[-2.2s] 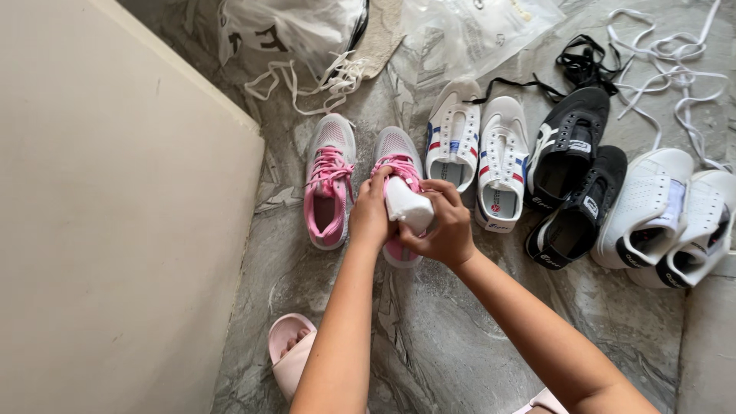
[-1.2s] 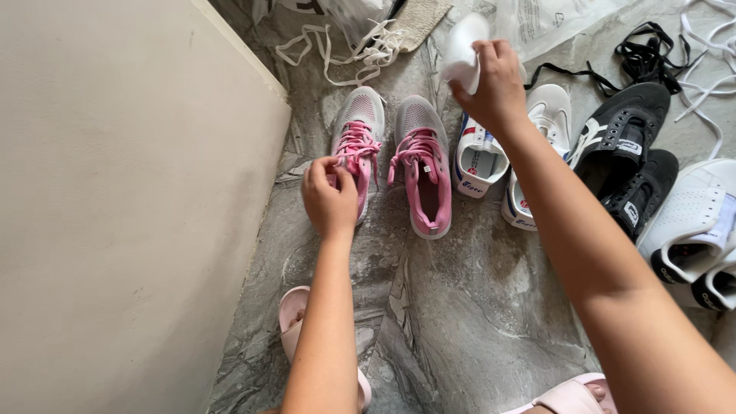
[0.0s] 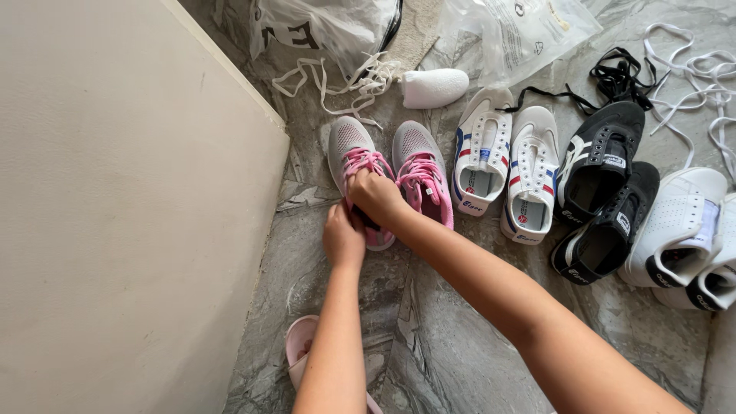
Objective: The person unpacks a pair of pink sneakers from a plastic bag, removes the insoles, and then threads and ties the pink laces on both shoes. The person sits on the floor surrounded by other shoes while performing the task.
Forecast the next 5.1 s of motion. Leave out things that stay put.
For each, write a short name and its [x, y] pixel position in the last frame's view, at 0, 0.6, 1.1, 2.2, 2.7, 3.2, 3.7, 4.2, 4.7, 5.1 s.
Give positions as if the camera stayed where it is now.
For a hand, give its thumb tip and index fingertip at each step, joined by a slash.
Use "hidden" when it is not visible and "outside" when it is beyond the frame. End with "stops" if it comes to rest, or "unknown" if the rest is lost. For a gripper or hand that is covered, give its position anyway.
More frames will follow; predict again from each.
white foam shoe insert: hidden [369, 193] [378, 200] [379, 210] [424, 191] [410, 50] [444, 52] stops
pink and grey sneaker: [422, 176] [422, 176] [422, 176] [422, 176] [422, 176] [422, 176] [426, 192] [430, 213] [420, 213] [422, 198]
pink and grey sneaker: [360, 178] [369, 176] [377, 182] [377, 187] [380, 194] [377, 194] [367, 193] stops
pink shoelace: [420, 171] [420, 171] [420, 171] [420, 171] [420, 171] [420, 171] [421, 183] [420, 201] [410, 201] [418, 183]
left hand: [354, 208]/[349, 198] [354, 203]/[345, 185] [353, 200]/[350, 181] [352, 202]/[352, 183] [349, 204]/[345, 190] [360, 217]/[350, 194] [435, 202]/[431, 198] [436, 218]/[434, 217] [438, 224]/[432, 211] [420, 187]/[412, 193]
right hand: [361, 187]/[363, 180] [365, 210]/[374, 177] [374, 221]/[379, 183] [381, 227]/[388, 197] [436, 182]/[433, 173] [424, 90]/[436, 75] [432, 195]/[443, 175] [436, 204]/[438, 193] [418, 196]/[410, 184] [430, 186]/[430, 180]

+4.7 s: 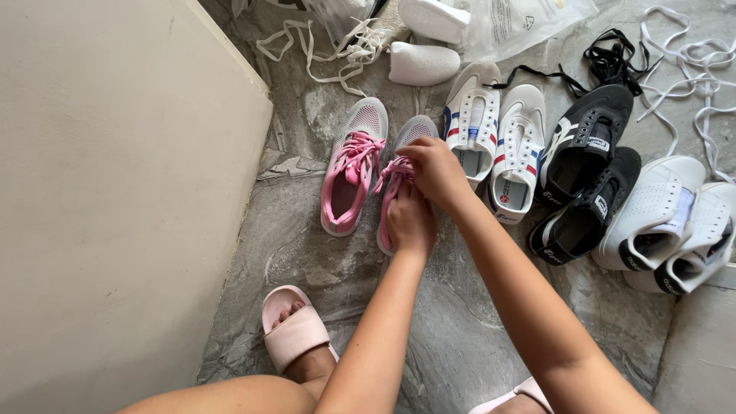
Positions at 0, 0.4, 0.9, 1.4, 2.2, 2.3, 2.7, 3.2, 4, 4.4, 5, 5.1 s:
pink and grey sneaker: [404, 177] [406, 160] [414, 164] [430, 152] [456, 152] [455, 153] [452, 156] [438, 162] [432, 178] [429, 170] [424, 177] [423, 177]
pink shoelace: [397, 169] [405, 149] [400, 137] [421, 145] [435, 142] [438, 146] [473, 150] [437, 158] [428, 166] [413, 148] [420, 141] [416, 154]
left hand: [424, 196]/[419, 183] [408, 156]/[399, 163] [406, 159]/[402, 159] [416, 165]/[409, 159] [429, 157]/[425, 150] [426, 160]/[424, 155] [410, 162]/[401, 157] [409, 172]/[404, 168] [405, 170]/[408, 171] [387, 150]/[398, 131] [413, 168]/[414, 173] [415, 167]/[414, 171]
right hand: [405, 166]/[398, 154] [418, 157]/[418, 151] [402, 146]/[404, 139] [411, 160]/[408, 157] [434, 139]/[430, 147] [446, 130]/[441, 139] [576, 112]/[566, 116] [455, 168]/[452, 152] [430, 172]/[435, 170] [408, 189]/[408, 173] [442, 145]/[438, 140] [435, 170]/[437, 167]

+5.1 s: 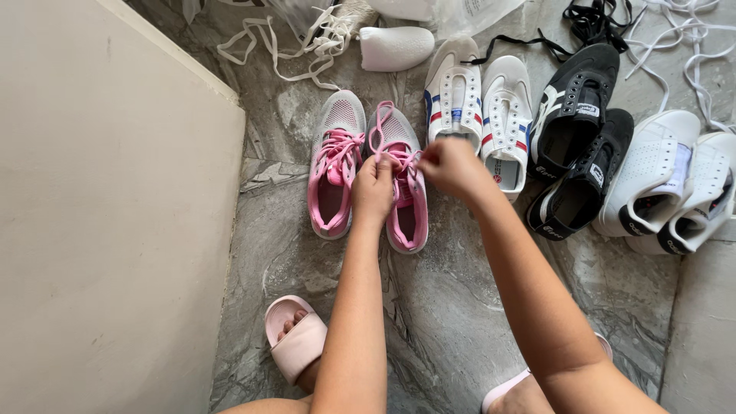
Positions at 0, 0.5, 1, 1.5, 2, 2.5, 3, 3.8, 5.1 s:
left hand: [397, 159]/[397, 162] [412, 179]/[397, 162] [411, 180]/[396, 164] [406, 174]/[400, 167] [403, 158]/[404, 157] [410, 180]/[393, 160] [401, 172]/[370, 152] [387, 160]/[384, 159] [399, 164]/[384, 151]
right hand: [418, 159]/[420, 154] [417, 156]/[420, 158] [418, 134]/[415, 143] [415, 165]/[418, 161] [408, 174]/[408, 164] [448, 87]/[447, 88] [398, 161]/[391, 152] [404, 149]/[406, 142] [410, 136]/[402, 109]

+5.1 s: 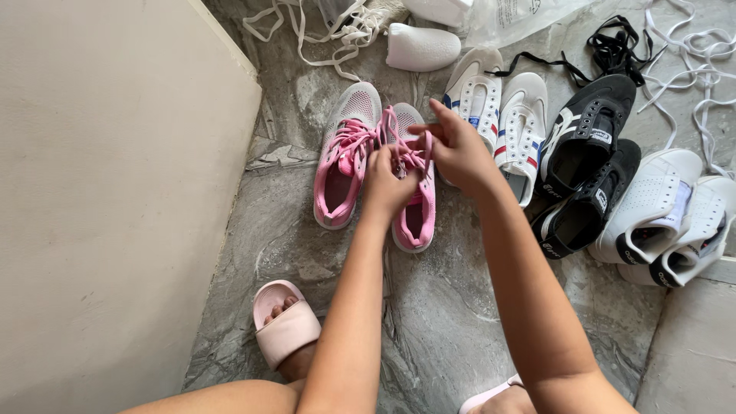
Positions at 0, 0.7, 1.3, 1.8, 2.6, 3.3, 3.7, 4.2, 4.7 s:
pink shoelace: [407, 147] [408, 139] [415, 147] [414, 139] [417, 107] [419, 146] [418, 146] [416, 130] [430, 142]
left hand: [417, 163]/[403, 149] [426, 184]/[410, 155] [431, 174]/[421, 163] [436, 153]/[432, 141] [419, 116]/[422, 97] [420, 173]/[396, 165] [433, 174]/[414, 143] [422, 129]/[426, 136] [446, 166]/[444, 163]
right hand: [432, 137]/[429, 110] [427, 158]/[431, 160] [433, 140]/[427, 129] [430, 157]/[426, 151] [437, 147]/[431, 142] [435, 133]/[430, 132] [426, 147]/[418, 129] [432, 160]/[424, 147] [462, 113]/[452, 113]

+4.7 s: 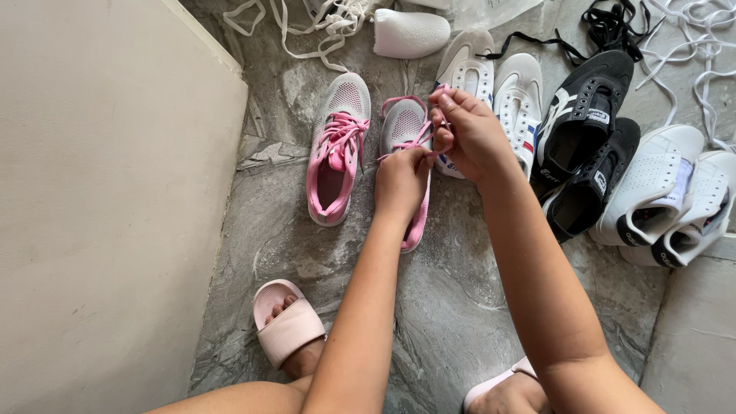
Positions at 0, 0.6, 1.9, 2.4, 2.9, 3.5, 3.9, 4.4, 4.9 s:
pink shoelace: [415, 131] [399, 127] [398, 128] [398, 151] [375, 155] [379, 153] [381, 150] [392, 145] [385, 126]
left hand: [433, 155]/[431, 152] [392, 137]/[384, 118] [375, 134]/[352, 120] [385, 149]/[386, 153] [341, 120]/[344, 132] [346, 95]/[354, 123] [357, 138]/[339, 117] [398, 95]/[393, 78] [320, 48]/[322, 25]
right hand: [446, 99]/[436, 99] [413, 146]/[408, 139] [399, 188]/[412, 131] [400, 188]/[414, 129] [403, 186]/[420, 131] [409, 180]/[428, 138] [407, 177]/[432, 130] [404, 176]/[432, 125] [410, 176]/[427, 128]

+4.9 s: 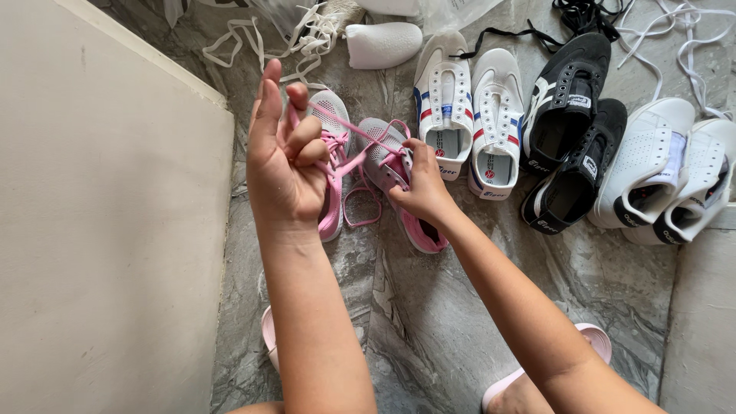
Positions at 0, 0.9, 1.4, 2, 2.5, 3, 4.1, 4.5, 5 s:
pink and grey sneaker: [403, 184] [396, 188] [404, 188] [417, 200] [413, 199] [403, 202] [383, 159] stops
pink shoelace: [354, 149] [371, 147] [399, 84] [464, 53] [400, 129] [410, 52] [361, 52] stops
pink shoelace: [333, 146] [333, 146] [333, 146] [333, 146] [333, 146] [333, 146] [329, 156] [340, 147] [327, 169]
left hand: [278, 87]/[281, 63] [392, 178]/[370, 150] [405, 181]/[376, 153] [405, 112]/[423, 139] [426, 175]/[404, 146] [409, 182]/[381, 158] [328, 176]/[318, 161] [349, 154]/[348, 147] [299, 145]/[309, 144]
right hand: [396, 188]/[407, 139] [389, 159]/[385, 155] [426, 10]/[416, 13] [517, 42]/[511, 16] [410, 120]/[402, 123] [425, 6]/[422, 12] [346, 146]/[351, 138] [353, 149]/[361, 132] [355, 220]/[354, 215]

